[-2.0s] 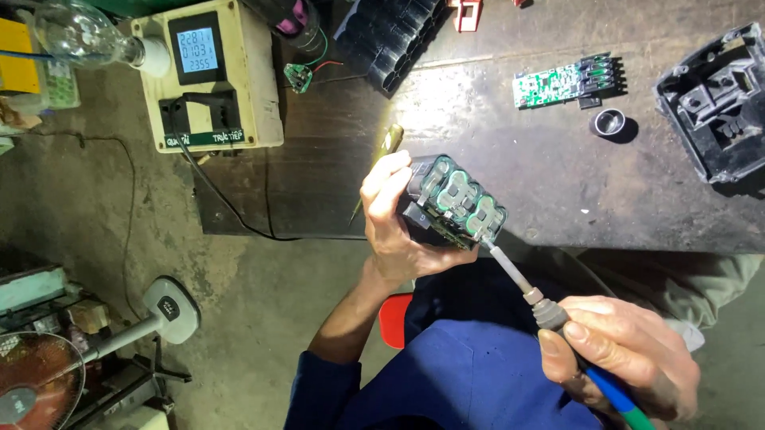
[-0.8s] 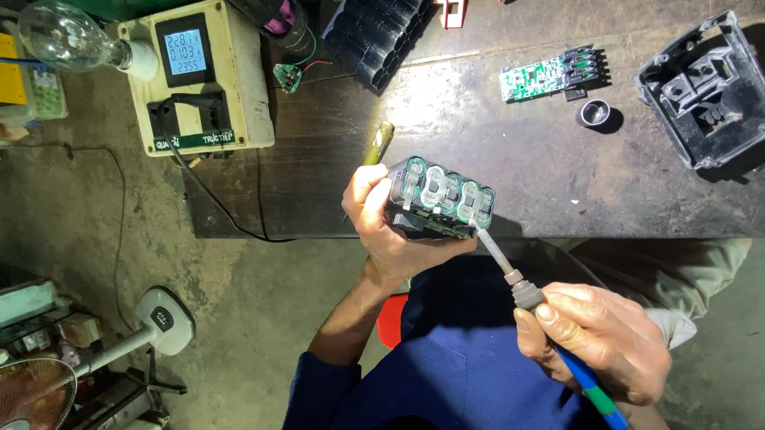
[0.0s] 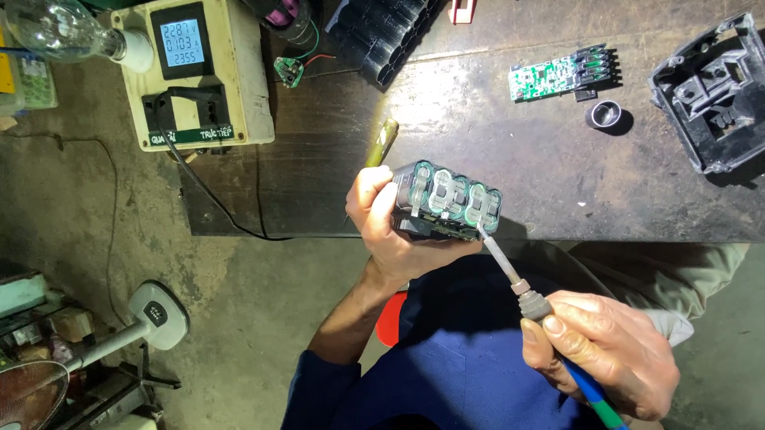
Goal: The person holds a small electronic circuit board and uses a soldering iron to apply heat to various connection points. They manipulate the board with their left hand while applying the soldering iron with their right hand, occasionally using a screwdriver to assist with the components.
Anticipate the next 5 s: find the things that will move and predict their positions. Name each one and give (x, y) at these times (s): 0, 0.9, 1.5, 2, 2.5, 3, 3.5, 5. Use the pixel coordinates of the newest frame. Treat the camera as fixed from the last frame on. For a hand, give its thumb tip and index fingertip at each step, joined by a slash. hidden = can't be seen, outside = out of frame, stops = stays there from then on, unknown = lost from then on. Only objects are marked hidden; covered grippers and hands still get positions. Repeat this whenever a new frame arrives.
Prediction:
soldering iron with blue and green handle: (552, 331) (548, 330) (538, 331) (533, 329) (552, 327) (554, 325) (554, 323) (546, 327)
left hand: (492, 236)/(395, 190) (489, 241)/(393, 189) (491, 235)/(393, 188) (486, 225)/(392, 189) (484, 224)/(392, 189) (483, 225)/(393, 190) (482, 222)/(394, 188) (490, 227)/(393, 184)
right hand: (523, 324)/(547, 319) (517, 334)/(546, 326) (514, 324)/(535, 323) (507, 321)/(531, 323) (519, 318)/(547, 320) (520, 316)/(549, 318) (522, 312)/(549, 315) (514, 319)/(542, 319)

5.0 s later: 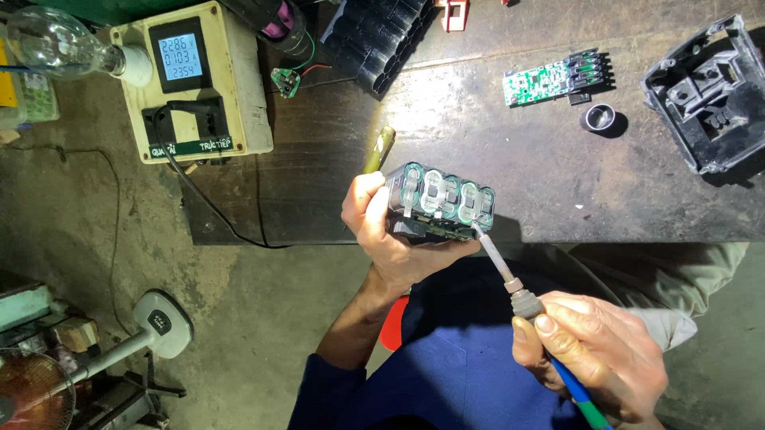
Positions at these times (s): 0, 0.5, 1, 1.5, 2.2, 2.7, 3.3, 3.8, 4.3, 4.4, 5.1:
battery pack with circuit board: (440, 203) (439, 202) (438, 204) (439, 203) (438, 203) (439, 203) (450, 195) (471, 212) (472, 206) (471, 207) (456, 224)
soldering iron with blue and green handle: (544, 330) (550, 328) (524, 329) (512, 321) (513, 318) (513, 319) (668, 348) (663, 383) (616, 331) (611, 319) (647, 301)
left hand: (487, 231)/(390, 191) (482, 225)/(387, 191) (482, 233)/(388, 194) (476, 229)/(387, 192) (476, 226)/(386, 191) (479, 227)/(387, 191) (471, 226)/(408, 169) (491, 252)/(447, 151) (496, 248)/(447, 147) (496, 248)/(446, 151) (465, 267)/(461, 164)
right hand: (513, 322)/(540, 322) (520, 326)/(547, 318) (496, 326)/(521, 322) (481, 319)/(505, 312) (482, 317)/(507, 312) (485, 319)/(507, 312) (672, 342)/(641, 311) (634, 370)/(675, 371) (557, 295)/(591, 289) (555, 275)/(587, 271) (584, 264)/(610, 246)

